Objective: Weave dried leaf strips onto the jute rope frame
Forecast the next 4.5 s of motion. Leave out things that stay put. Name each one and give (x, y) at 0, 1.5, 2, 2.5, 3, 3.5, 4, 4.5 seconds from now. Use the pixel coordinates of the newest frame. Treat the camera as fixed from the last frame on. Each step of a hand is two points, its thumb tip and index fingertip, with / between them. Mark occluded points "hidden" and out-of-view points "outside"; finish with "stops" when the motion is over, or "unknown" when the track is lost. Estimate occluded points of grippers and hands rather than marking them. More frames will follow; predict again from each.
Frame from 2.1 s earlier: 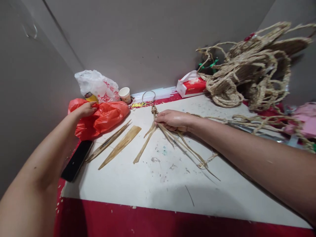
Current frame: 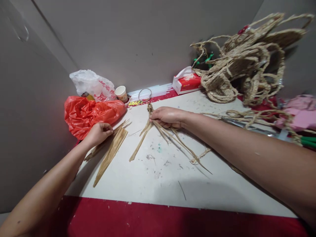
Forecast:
wide dried leaf: (111, 154) (111, 154) (109, 145) (117, 131) (120, 142) (151, 139) (140, 149) (164, 137)
narrow dried leaf: (105, 142) (106, 140) (112, 132) stops
left hand: (114, 132)/(112, 134) (105, 142)/(104, 142) (110, 144)/(109, 143) (116, 134)/(117, 136) (129, 121)/(126, 118) (146, 120)/(148, 118) (152, 124)/(150, 122) (147, 122)/(146, 120)

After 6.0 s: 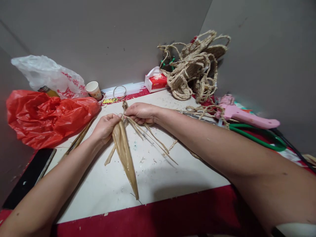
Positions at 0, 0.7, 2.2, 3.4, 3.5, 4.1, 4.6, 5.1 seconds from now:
wide dried leaf: (125, 153) (124, 149) (137, 148) hidden hidden hidden hidden hidden
thin dried leaf strip: hidden hidden hidden (144, 155) (147, 148) (147, 134) (130, 148) (151, 137)
right hand: (123, 116)/(132, 115) (124, 115)/(126, 120) (125, 118)/(133, 118) (126, 118)/(132, 117) (126, 116)/(133, 113) (126, 115)/(128, 116) (125, 114)/(131, 112) (128, 115)/(127, 117)

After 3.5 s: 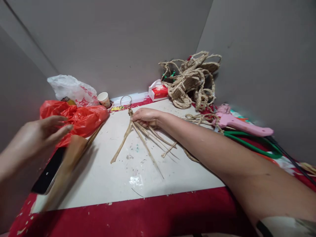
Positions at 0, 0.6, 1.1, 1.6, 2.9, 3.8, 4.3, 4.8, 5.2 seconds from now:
thin dried leaf strip: (148, 150) (148, 137) (133, 149) (152, 140) (154, 121) (120, 143) (108, 141) (122, 141) (134, 140)
right hand: (131, 121)/(137, 119) (131, 120)/(133, 121) (130, 119)/(135, 118) (132, 121)/(132, 122) (133, 119)/(133, 120) (130, 120)/(133, 122) (129, 119)/(130, 124) (130, 119)/(132, 123) (128, 119)/(132, 122)

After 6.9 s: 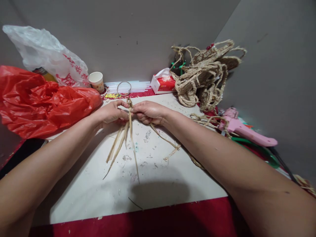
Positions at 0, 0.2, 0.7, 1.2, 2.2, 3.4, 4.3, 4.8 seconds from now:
thin dried leaf strip: (133, 142) (133, 142) (130, 143) (130, 142) (124, 141) hidden hidden hidden
left hand: (132, 120)/(128, 108) (131, 119)/(126, 110) (130, 111)/(126, 113) (129, 111)/(129, 113) (127, 108)/(129, 107) (134, 113)/(132, 117) (133, 112)/(127, 115) (134, 114)/(134, 118)
right hand: (131, 112)/(133, 114) (131, 111)/(134, 113) (130, 111)/(134, 113) (129, 110)/(135, 114) (133, 111)/(133, 114) (138, 115)/(141, 118) (130, 107)/(139, 116) (128, 111)/(137, 117)

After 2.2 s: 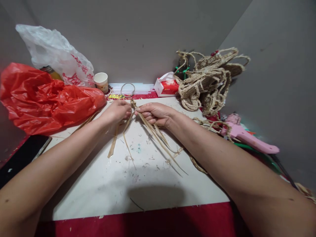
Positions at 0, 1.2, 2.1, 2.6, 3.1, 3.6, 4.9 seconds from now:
left hand: (131, 109)/(133, 108) (138, 114)/(135, 118) (137, 113)/(131, 115) (138, 114)/(137, 119) (133, 116)/(132, 120) (139, 113)/(136, 122) (137, 115)/(134, 120)
right hand: (137, 112)/(137, 115) (142, 116)/(144, 119) (135, 107)/(144, 117) (132, 112)/(141, 118) (134, 113)/(140, 115) (136, 112)/(140, 113) (135, 119)/(137, 125)

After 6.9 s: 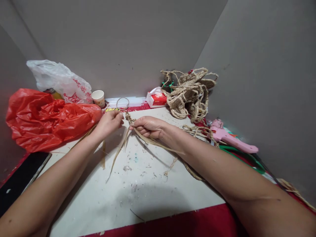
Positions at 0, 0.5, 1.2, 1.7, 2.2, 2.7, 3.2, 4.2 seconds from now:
left hand: (128, 120)/(128, 126) (132, 129)/(131, 134) (134, 130)/(126, 133) (135, 129)/(130, 131) (133, 131)/(129, 134) (135, 143)/(134, 145) (106, 131)/(101, 129) (104, 108)/(102, 111)
right hand: (132, 127)/(132, 129) (134, 132)/(135, 137) (133, 136)/(134, 139) (130, 121)/(136, 130) (129, 128)/(137, 131) (129, 129)/(136, 130) (132, 126)/(132, 129) (132, 126)/(133, 127)

